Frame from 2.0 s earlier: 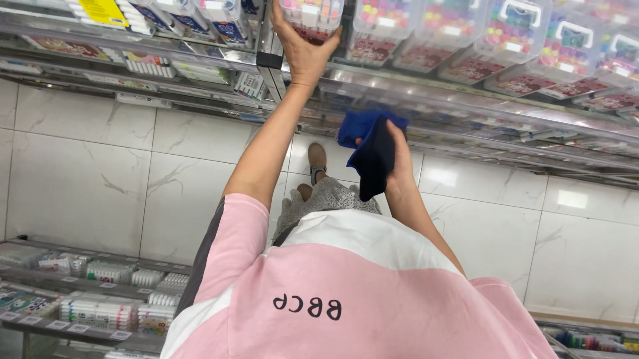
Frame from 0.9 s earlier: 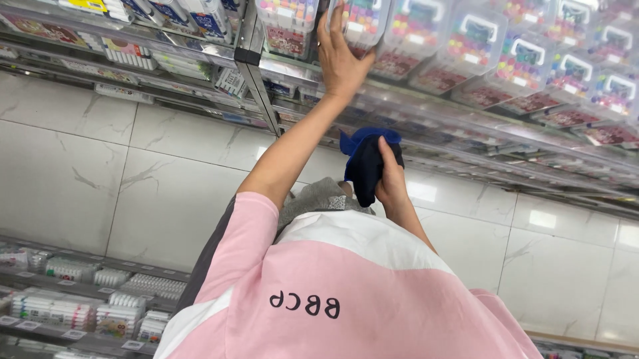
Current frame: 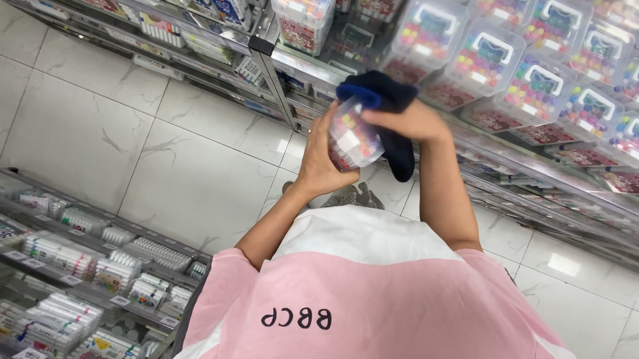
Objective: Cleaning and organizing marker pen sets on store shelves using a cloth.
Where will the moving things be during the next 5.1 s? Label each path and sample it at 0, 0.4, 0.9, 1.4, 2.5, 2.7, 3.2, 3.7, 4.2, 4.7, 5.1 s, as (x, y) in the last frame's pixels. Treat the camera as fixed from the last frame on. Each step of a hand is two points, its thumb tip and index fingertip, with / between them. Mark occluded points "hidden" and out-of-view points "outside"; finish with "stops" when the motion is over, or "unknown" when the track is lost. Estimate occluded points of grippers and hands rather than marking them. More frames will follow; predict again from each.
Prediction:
blue and navy cleaning cloth: (387, 108) (402, 140) (368, 160) (387, 154) (395, 161) (399, 163) (414, 166) (434, 125) (426, 143) (422, 173) (424, 173)
large clear marker box: (354, 137) (359, 118) (347, 89) (355, 36) (369, 24) stops
large clear marker box: (421, 42) (421, 42) (421, 42) (421, 42) (421, 42) (421, 42) (422, 43) (404, 124) (406, 161) (398, 148) (399, 128)
left hand: (356, 170)/(333, 104) (364, 162)/(313, 90) (365, 130)/(297, 89) (369, 68)/(317, 27) (396, 66)/(355, 32) (422, 76)/(393, 34) (431, 72)/(395, 34) (399, 149)/(390, 114) (401, 193)/(386, 140) (409, 180)/(346, 129) (414, 164)/(350, 136)
right hand: (363, 117)/(359, 87) (410, 107)/(385, 98) (387, 113)/(366, 110) (399, 132)/(391, 128) (404, 139)/(394, 139) (408, 140)/(396, 141) (426, 149)/(412, 148) (411, 154)/(419, 127) (411, 128)/(398, 118) (409, 143)/(394, 128) (407, 146)/(396, 129)

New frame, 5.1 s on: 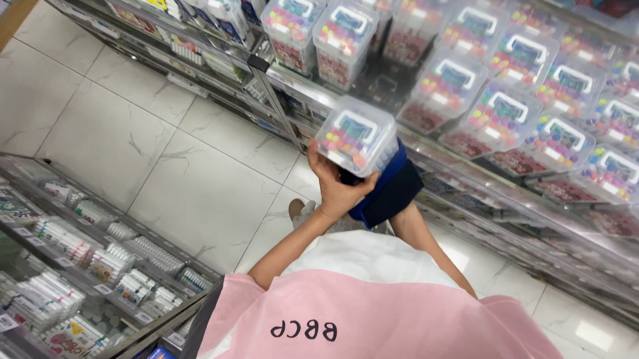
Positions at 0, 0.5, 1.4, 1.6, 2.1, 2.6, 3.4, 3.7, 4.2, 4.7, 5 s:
blue and navy cleaning cloth: (391, 189) (399, 185) (411, 189) (414, 193) (430, 197) (432, 157) (380, 198) (357, 223) (343, 236) (355, 244) (352, 260)
large clear marker box: (357, 138) (376, 77) (384, 68) stops
large clear marker box: (441, 90) (441, 90) (441, 90) (441, 90) (437, 93) (388, 163) (328, 193) (284, 210) (252, 237) (245, 261) (271, 250)
left hand: (375, 176)/(312, 141) (388, 112)/(340, 72) (428, 127)/(400, 86) (445, 125)/(419, 79) (442, 127)/(414, 86) (396, 186)/(396, 139) (331, 230)/(288, 164) (297, 239)/(238, 180) (291, 264)/(207, 233) (283, 283)/(211, 238) (304, 275)/(242, 230)
right hand: (375, 160)/(368, 145) (418, 161)/(402, 159) (428, 167)/(412, 165) (433, 171)/(418, 168) (448, 183)/(436, 178) (404, 173)/(414, 148) (362, 166)/(350, 155) (349, 172)/(329, 161) (315, 198)/(297, 191) (304, 202)/(285, 198) (345, 224)/(328, 211)

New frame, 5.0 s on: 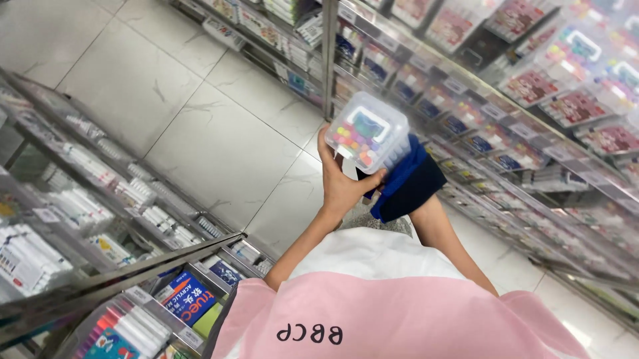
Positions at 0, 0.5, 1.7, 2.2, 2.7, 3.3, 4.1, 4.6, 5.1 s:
blue and navy cleaning cloth: (409, 184) (459, 184) (543, 181) (545, 192) (545, 197) (571, 137) (526, 196) (542, 198) (557, 194)
large clear marker box: (367, 135) (457, 97) (531, 30) (539, 43) stops
large clear marker box: (554, 66) (554, 66) (554, 66) (554, 66) (555, 62) (523, 152) (553, 124) (562, 145) (565, 74)
left hand: (384, 172)/(330, 124) (454, 134)/(411, 81) (516, 60)/(486, 13) (546, 90)/(531, 45) (551, 95)/(548, 46) (520, 178)/(550, 121) (531, 172)/(493, 103) (533, 186)/(506, 125) (548, 105)/(515, 58)
right hand: (409, 148)/(391, 138) (466, 165)/(460, 160) (560, 165)/(550, 160) (561, 177)/(551, 172) (566, 182)/(558, 174) (540, 148)/(564, 120) (536, 148)/(522, 128) (562, 148)/(546, 130) (583, 167)/(573, 165)

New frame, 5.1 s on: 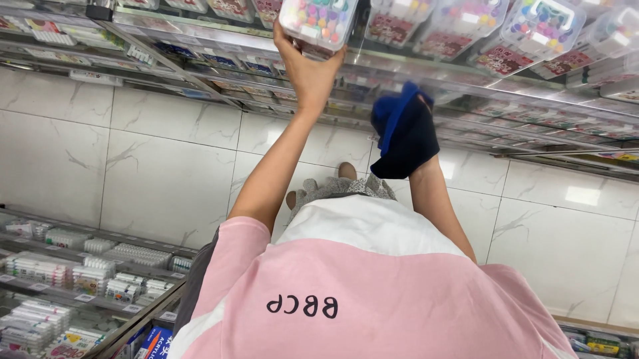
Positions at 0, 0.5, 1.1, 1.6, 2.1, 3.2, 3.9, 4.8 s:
blue and navy cleaning cloth: (403, 132) (417, 123) (422, 122) (433, 129) (411, 86) (373, 148) (398, 153) (471, 170)
large clear marker box: (316, 22) (329, 8) (334, 13) stops
clear marker box: (397, 18) (397, 18) (397, 18) (396, 9) (368, 97) (326, 116) (368, 116) (389, 17)
left hand: (345, 48)/(279, 17) (357, 20)/outside (416, 35)/outside (415, 32)/outside (386, 119)/(374, 71) (352, 151)/(276, 116) (386, 154)/(322, 109) (410, 33)/(352, 10)
right hand: (415, 94)/(406, 95) (420, 75)/(412, 107) (432, 85)/(420, 93) (449, 92)/(428, 93) (397, 112)/(406, 72) (337, 91)/(319, 93) (380, 98)/(363, 100) (487, 139)/(470, 139)

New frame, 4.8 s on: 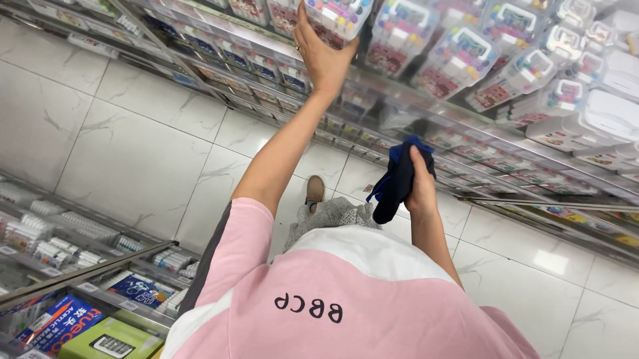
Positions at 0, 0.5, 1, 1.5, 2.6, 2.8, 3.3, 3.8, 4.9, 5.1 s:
blue and navy cleaning cloth: (399, 177) (406, 186) (407, 190) (427, 175) (380, 211) (381, 217) (392, 216) (406, 212) (469, 174) (477, 171)
clear marker box: (399, 36) (399, 36) (404, 31) (380, 82) (326, 188) (320, 200) (336, 208) (353, 191) (396, 44) (400, 48)
left hand: (357, 38)/(302, 3) (362, 39)/(312, 10) (413, 58)/(380, 13) (385, 114)/(347, 62) (350, 224)/(291, 166) (349, 235)/(282, 177) (359, 235)/(297, 185) (375, 216)/(315, 168) (407, 49)/(365, 29) (408, 65)/(372, 41)
right hand: (415, 149)/(403, 148) (421, 159)/(409, 160) (422, 164)/(411, 163) (444, 162)/(437, 151) (357, 156)/(343, 144) (350, 159)/(336, 148) (339, 166)/(326, 156) (394, 176)/(381, 164) (494, 150)/(475, 143) (500, 147)/(480, 141)

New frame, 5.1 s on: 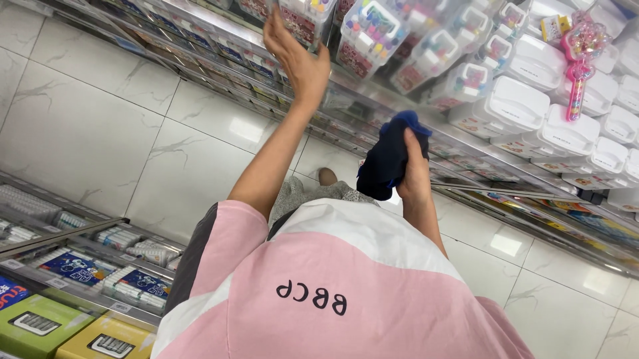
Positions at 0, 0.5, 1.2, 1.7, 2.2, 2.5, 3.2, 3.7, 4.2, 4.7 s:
blue and navy cleaning cloth: (389, 156) (391, 147) (397, 108) (404, 161) (382, 150) (387, 142) (405, 151) (415, 156) (417, 159) (415, 154)
clear marker box: (368, 38) (373, 32) (347, 118) (376, 110) (339, 68) (351, 40) stops
slim clear marker box: (425, 60) (425, 60) (425, 60) (425, 60) (425, 60) (425, 60) (425, 60) (425, 60) (426, 59) (403, 63)
left hand: (328, 41)/(280, 10) (386, 65)/(338, 13) (362, 145)/(376, 85) (381, 157)/(346, 71) (369, 104)/(303, 51) (379, 63)/(321, 20) (382, 55)/(326, 18) (415, 83)/(377, 41) (426, 79)/(409, 36) (403, 88)/(391, 47)
right hand: (409, 132)/(396, 125) (404, 135)/(404, 122) (380, 112)/(391, 82) (409, 90)/(387, 86) (386, 114)/(376, 111) (398, 124)/(398, 116) (418, 134)/(420, 126) (428, 141)/(427, 134) (432, 150)/(433, 138) (429, 145)/(433, 133)

